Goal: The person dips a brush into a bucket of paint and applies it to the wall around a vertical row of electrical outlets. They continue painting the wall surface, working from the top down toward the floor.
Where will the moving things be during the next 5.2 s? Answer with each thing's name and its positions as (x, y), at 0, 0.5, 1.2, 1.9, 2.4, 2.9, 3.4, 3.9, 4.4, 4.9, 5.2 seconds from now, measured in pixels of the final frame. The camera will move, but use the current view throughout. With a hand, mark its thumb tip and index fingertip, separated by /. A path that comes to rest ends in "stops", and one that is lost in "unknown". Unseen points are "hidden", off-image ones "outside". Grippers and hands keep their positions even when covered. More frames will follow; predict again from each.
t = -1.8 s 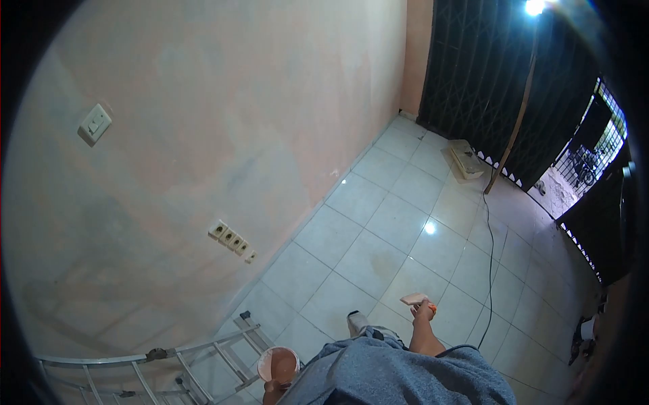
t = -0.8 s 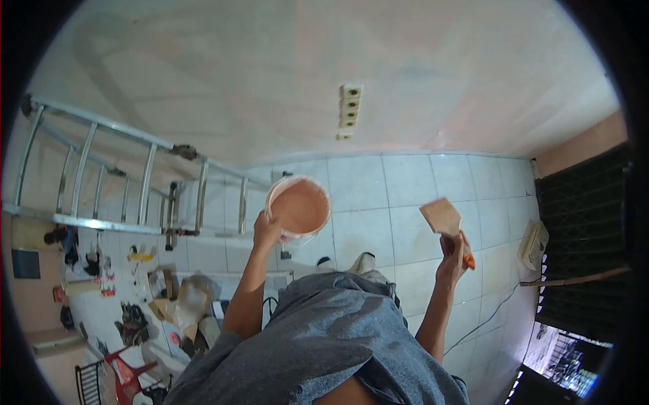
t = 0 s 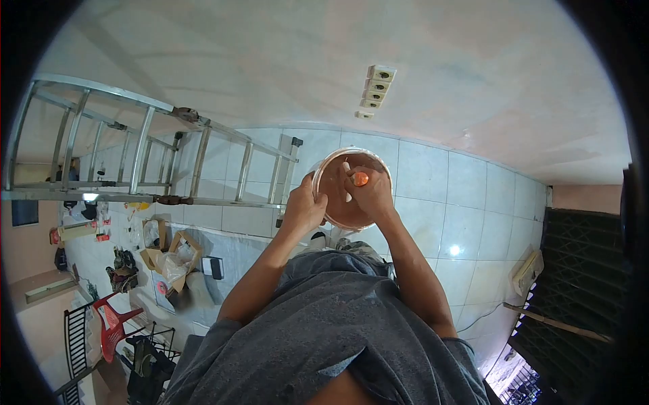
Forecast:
white bucket of pink paint: (351, 189) (368, 181) (370, 170) (349, 142) (351, 140) (356, 144) (354, 151) stops
wide paintbrush with orange-tipped handle: (353, 179) (367, 172) (382, 164) (372, 152) (383, 159) (382, 163) (377, 161) (396, 133) (406, 75) (419, 82) (407, 77)
left hand: (319, 194)/(315, 176) (337, 186)/(332, 167) (341, 171)/(336, 154) (326, 138)/(324, 127) (324, 140)/(323, 132) (332, 141)/(333, 137) (338, 147)/(340, 142) (335, 150)/(338, 145) stops
right hand: (345, 176)/(353, 180) (358, 169)/(360, 165) (377, 165)/(382, 158) (376, 156)/(377, 155) (396, 168)/(394, 166) (395, 172)/(393, 169) (387, 171)/(387, 166) (406, 147)/(405, 138) (415, 85)/(417, 77) (425, 93)/(429, 85) (412, 85)/(415, 79)

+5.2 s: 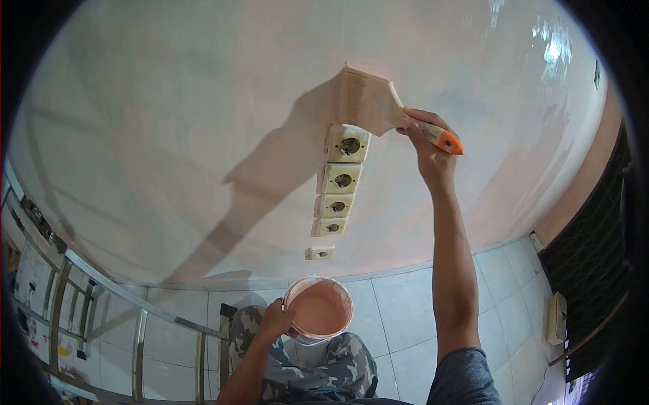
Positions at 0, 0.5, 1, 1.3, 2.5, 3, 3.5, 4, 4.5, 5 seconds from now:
white bucket of pink paint: (317, 309) (319, 310) (319, 310) (323, 312) (317, 315) (313, 319) (314, 321) (316, 322) stops
wide paintbrush with orange-tipped handle: (396, 111) (390, 109) (468, 133) (410, 106) (465, 66) (477, 71) (434, 10) outside outside (398, 40)
left hand: (292, 310)/(288, 306) (293, 311)/(290, 305) (294, 311)/(291, 307) (298, 311)/(294, 307) (295, 317)/(292, 312) (291, 321)/(287, 318) stops
right hand: (409, 121)/(407, 113) (405, 114)/(403, 107) (476, 141)/(473, 134) (421, 114)/(419, 105) (473, 67)/(470, 61) (482, 68)/(478, 64) (448, 9)/(443, 6) outside outside (414, 62)/(403, 49)

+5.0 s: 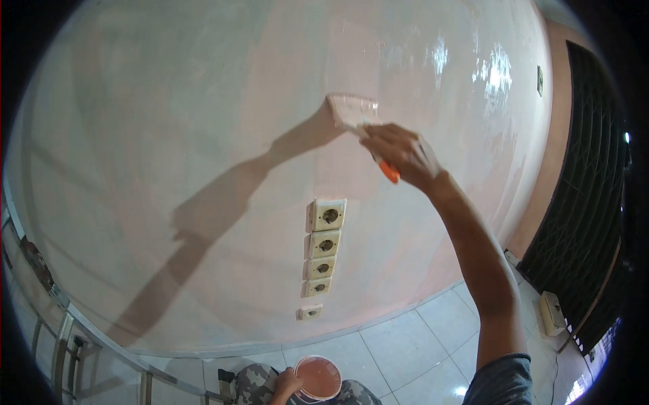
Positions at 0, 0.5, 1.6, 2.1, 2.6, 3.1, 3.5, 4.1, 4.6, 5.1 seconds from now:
wide paintbrush with orange-tipped handle: (364, 130) (372, 44) (360, 206) (357, 185) (409, 191) (442, 91) (422, 52) (403, 214) (391, 171) (411, 70)
right hand: (377, 145)/(369, 137) (375, 59)/(366, 46) (370, 220)/(365, 212) (367, 189)/(365, 185) (416, 197)/(415, 192) (455, 95)/(451, 93) (427, 51)/(431, 54) (408, 213)/(407, 213) (394, 152)/(396, 160) (414, 66)/(414, 65)

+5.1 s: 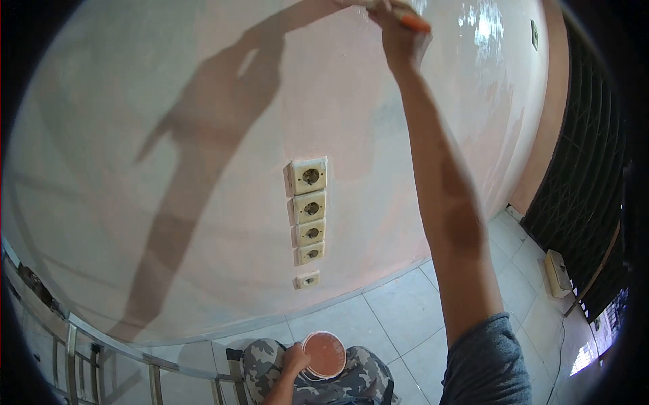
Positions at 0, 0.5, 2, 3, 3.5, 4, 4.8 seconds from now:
white bucket of pink paint: (322, 355) (322, 356) (323, 356) (324, 357) (322, 349) (321, 339) (322, 355)
wide paintbrush with orange-tipped handle: (380, 8) (360, 211) (363, 232) (374, 207) (375, 87) outside outside
right hand: (382, 3)/(383, 3) (361, 221)/(363, 216) (362, 231)/(364, 227) (377, 211)/(378, 206) unknown

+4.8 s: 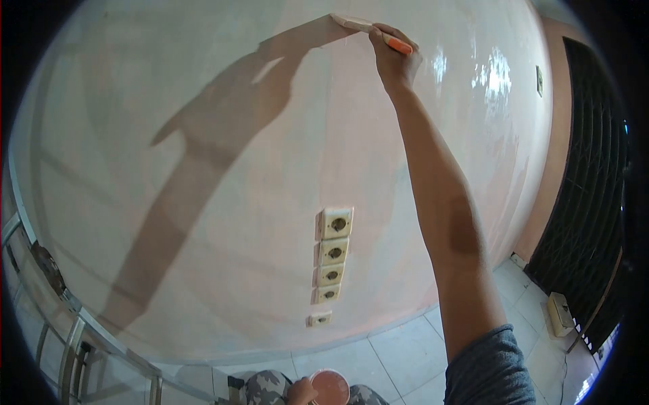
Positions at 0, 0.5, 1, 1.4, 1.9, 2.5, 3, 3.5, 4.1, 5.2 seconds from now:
wide paintbrush with orange-tipped handle: (372, 31) (364, 217) (356, 215) (357, 191) (352, 189) (354, 191) (400, 226) (396, 127) (373, 287) (389, 321)
left hand: (313, 391)/(307, 386) (311, 389)/(306, 383) (310, 388)/(306, 384) (311, 388)/(306, 383) (312, 388)/(306, 383) (312, 387)/(306, 383) (312, 388)/(306, 383) (313, 388)/(306, 383) (312, 389)/(304, 384) (310, 381)/(297, 376)
right hand: (372, 29)/(376, 28) (363, 221)/(365, 212) (360, 221)/(363, 215) (358, 179)/(362, 185) (350, 179)/(361, 184) (349, 181)/(359, 183) (405, 216)/(406, 220) (414, 111)/(414, 111) (375, 294)/(377, 290) (396, 320)/(393, 320)

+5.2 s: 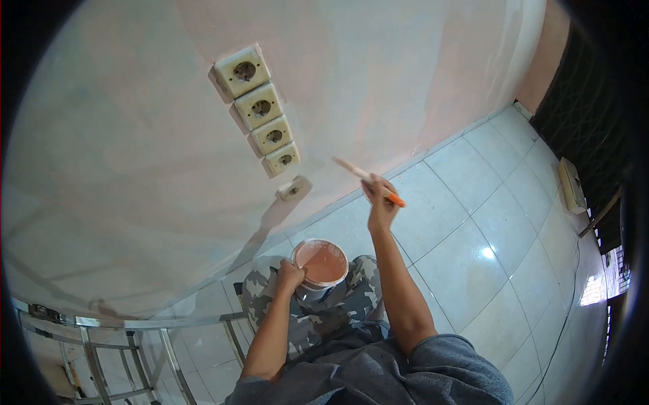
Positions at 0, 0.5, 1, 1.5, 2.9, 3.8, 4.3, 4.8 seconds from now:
white bucket of pink paint: (319, 266) (320, 257) (321, 252) (325, 259) (323, 252) (322, 246) stops
wide paintbrush with orange-tipped handle: (368, 179) (405, 226) (342, 243) (314, 247) (357, 244) (359, 234) (359, 230) (360, 224)
left hand: (303, 269)/(290, 265) (297, 263)/(289, 255) (294, 258)/(287, 248) (296, 265)/(289, 259) (295, 257)/(286, 250) (293, 255)/(290, 247) stops
right hand: (377, 177)/(375, 177) (439, 230)/(421, 228) (337, 244)/(339, 241) (314, 249)/(312, 244) (375, 240)/(371, 238) (379, 230)/(374, 228) (382, 232)/(376, 227) (386, 227)/(379, 223)

